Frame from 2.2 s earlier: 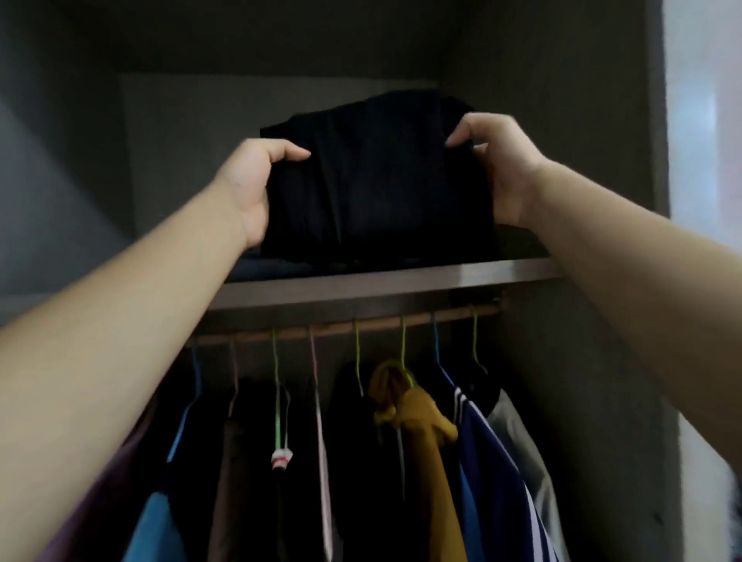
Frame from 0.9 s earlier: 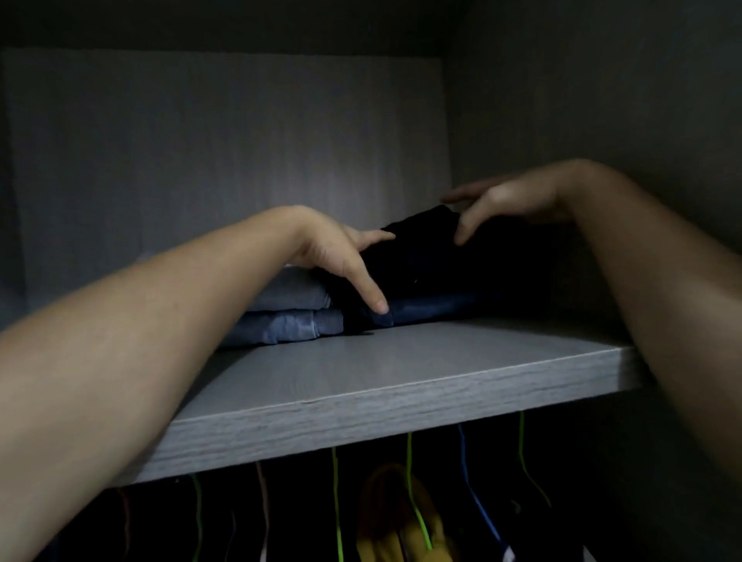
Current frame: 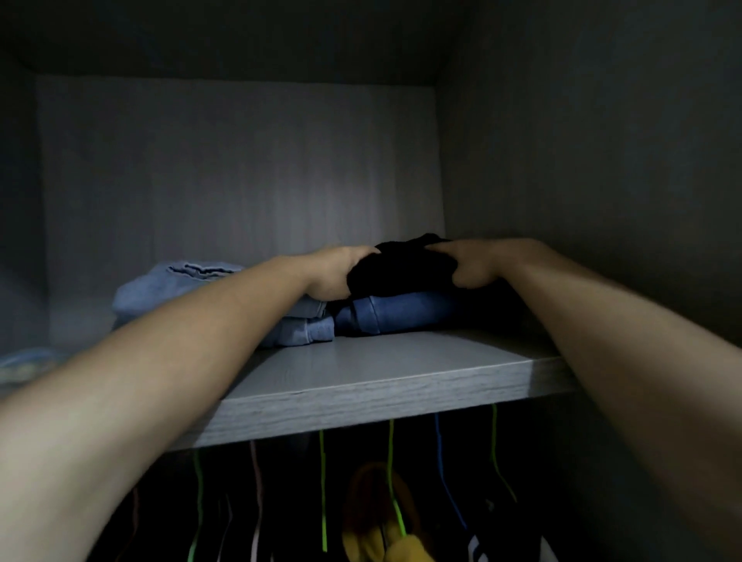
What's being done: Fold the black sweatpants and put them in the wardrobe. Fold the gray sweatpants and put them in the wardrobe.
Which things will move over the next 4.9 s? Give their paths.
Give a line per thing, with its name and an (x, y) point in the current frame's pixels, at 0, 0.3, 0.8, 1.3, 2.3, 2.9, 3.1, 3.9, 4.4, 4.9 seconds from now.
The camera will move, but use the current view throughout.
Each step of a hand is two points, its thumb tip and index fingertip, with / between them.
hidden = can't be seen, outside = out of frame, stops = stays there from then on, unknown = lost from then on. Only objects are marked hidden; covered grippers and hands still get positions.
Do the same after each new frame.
black sweatpants: (408, 267) (411, 262) (311, 334) hidden hidden hidden hidden hidden hidden hidden
left hand: (353, 291)/(379, 256) (309, 269)/(323, 247) (246, 530)/(241, 410) unknown
right hand: (456, 280)/(428, 245) (449, 238)/(437, 226) (442, 473)/(469, 380) unknown

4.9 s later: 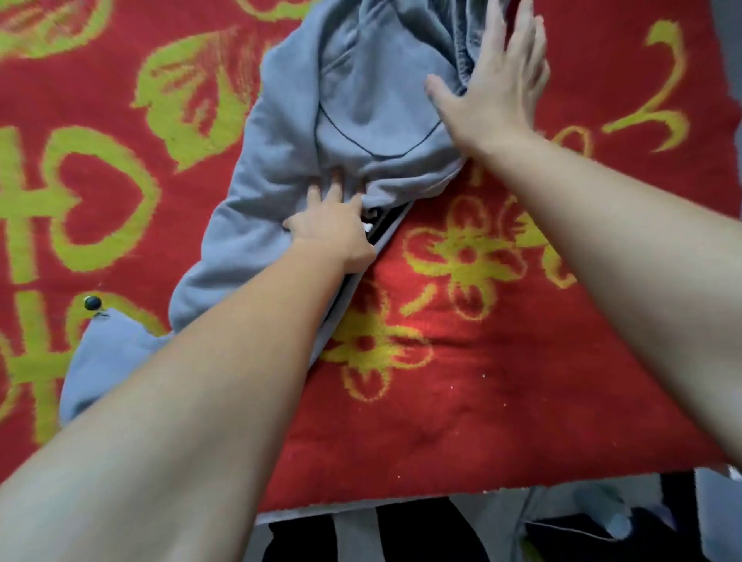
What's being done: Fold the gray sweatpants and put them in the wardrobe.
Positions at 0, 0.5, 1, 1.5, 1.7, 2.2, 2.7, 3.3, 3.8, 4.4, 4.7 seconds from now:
gray sweatpants: (307, 174) (355, 144) (375, 209) (343, 267) (320, 382) hidden hidden hidden hidden hidden hidden
left hand: (363, 239)/(362, 182) (359, 192)/(352, 207) (540, 292)/(547, 240) (466, 303)/(483, 267) (277, 324)/(300, 246) unknown
right hand: (436, 78)/(498, 3) (460, 256)/(440, 187) (433, 412)/(398, 360) (448, 469)/(437, 416) (544, 493)/(535, 443) unknown

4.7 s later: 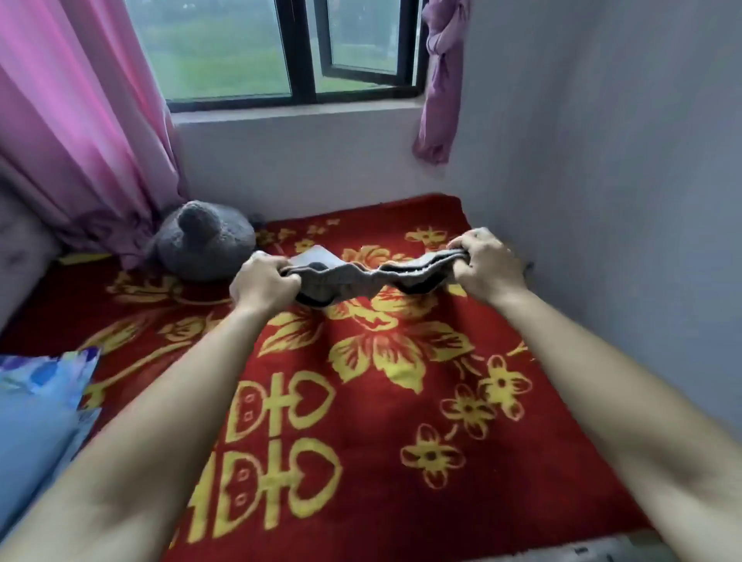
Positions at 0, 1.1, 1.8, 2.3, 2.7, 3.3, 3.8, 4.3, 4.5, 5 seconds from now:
gray sweatpants: (359, 278) (374, 454) (374, 462) (378, 447) (377, 442) (364, 408) (331, 420) (336, 426) (329, 438) (339, 455)
left hand: (294, 276)/(298, 273) outside/(319, 538) outside (360, 549)/(354, 548) (464, 527)/(440, 529) (409, 520)/(398, 530) (291, 546)/(292, 548) (298, 545)/(293, 552) (304, 546)/(286, 547) outside
right hand: (458, 262)/(446, 251) outside/(442, 549) outside/(433, 561) (431, 524)/(436, 525) (454, 431)/(454, 442) (392, 404)/(396, 404) (289, 425)/(290, 428) (302, 432)/(301, 430) (341, 470)/(370, 453) (361, 544)/(369, 553)

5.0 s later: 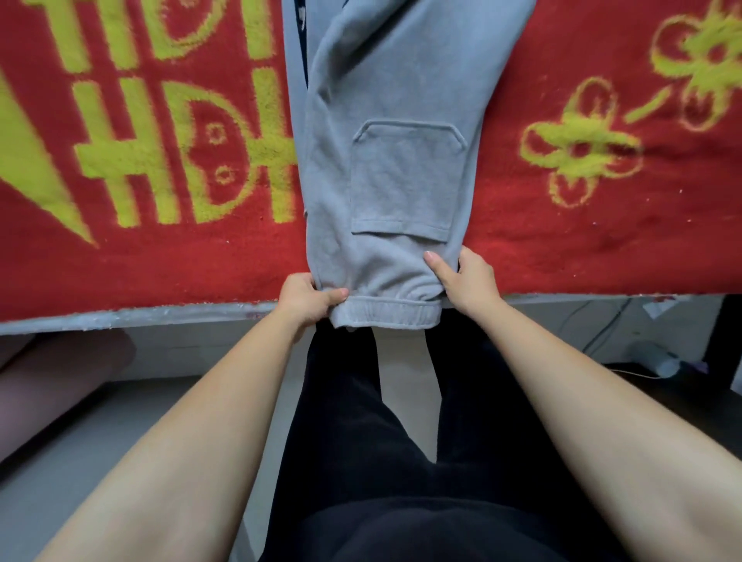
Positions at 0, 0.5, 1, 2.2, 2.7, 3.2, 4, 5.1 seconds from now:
gray sweatpants: (400, 104) (404, 36) outside outside (383, 55) (388, 139) (401, 123) (388, 67)
left hand: (347, 296)/(341, 292) (334, 16)/(314, 13) outside outside/(259, 11) (359, 243)/(339, 239) (354, 332)/(338, 318) (325, 226)/(330, 217) (331, 194)/(321, 229)
right hand: (427, 253)/(434, 258) outside outside outside (411, 255)/(426, 267) (425, 321)/(429, 310) (486, 185)/(467, 210) (446, 180)/(472, 216)

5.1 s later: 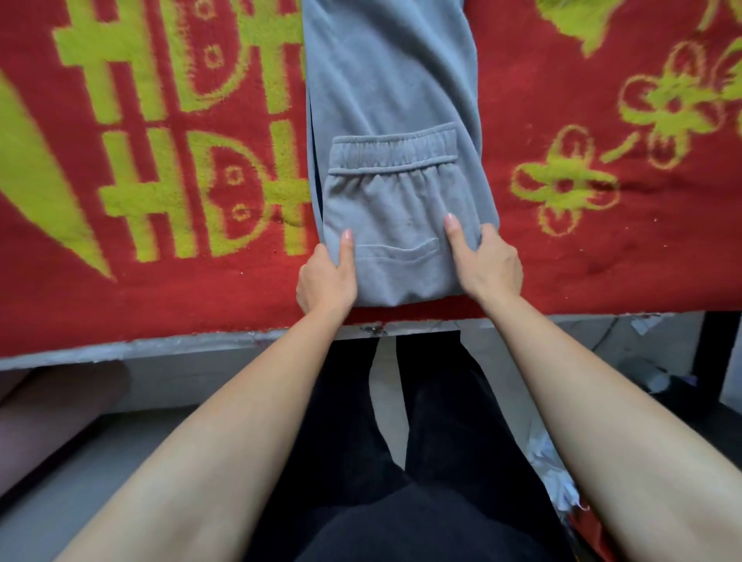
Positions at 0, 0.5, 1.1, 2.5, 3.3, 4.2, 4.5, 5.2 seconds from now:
gray sweatpants: (394, 122) (397, 134) (406, 152) (399, 102) (398, 108) (411, 115) (414, 189) (409, 207)
left hand: (345, 232)/(334, 263) (353, 240)/(336, 261) (369, 245)/(330, 214) outside outside outside (332, 177)/(338, 150) (358, 86)/(335, 93)
right hand: (449, 218)/(473, 249) (450, 235)/(471, 245) (479, 183)/(488, 197) outside outside outside (500, 143)/(492, 130) (444, 68)/(457, 73)

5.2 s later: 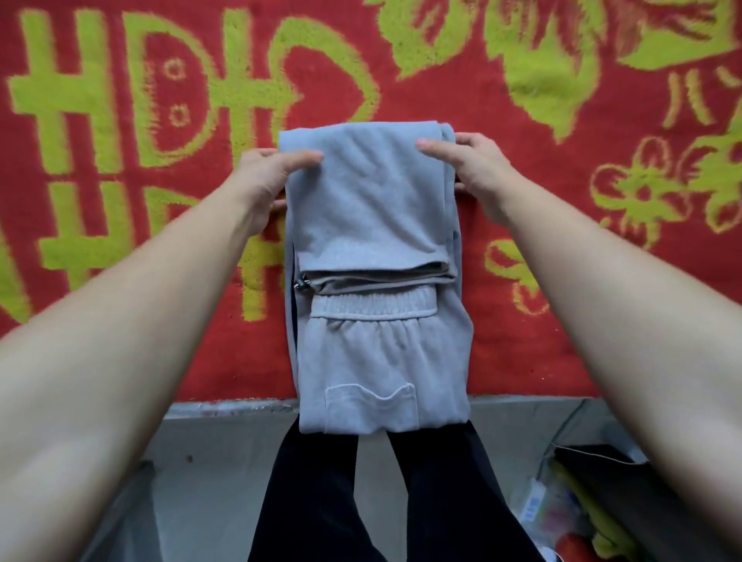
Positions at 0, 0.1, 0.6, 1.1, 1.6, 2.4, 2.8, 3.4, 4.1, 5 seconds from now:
gray sweatpants: (376, 278) (376, 278) (378, 177) (380, 275) (376, 299) (374, 280) (376, 279) hidden hidden hidden
left hand: (325, 158)/(305, 159) (326, 171)/(313, 162) (319, 35)/outside (293, 359)/(304, 322) (333, 325)/(315, 278) (329, 274)/(314, 274) (321, 281)/(323, 265) unknown
right hand: (413, 149)/(429, 150) (404, 156)/(416, 155) (440, 37)/(445, 12) (475, 343)/(466, 312) (427, 329)/(446, 297) (425, 276)/(435, 268) (445, 281)/(427, 271) unknown

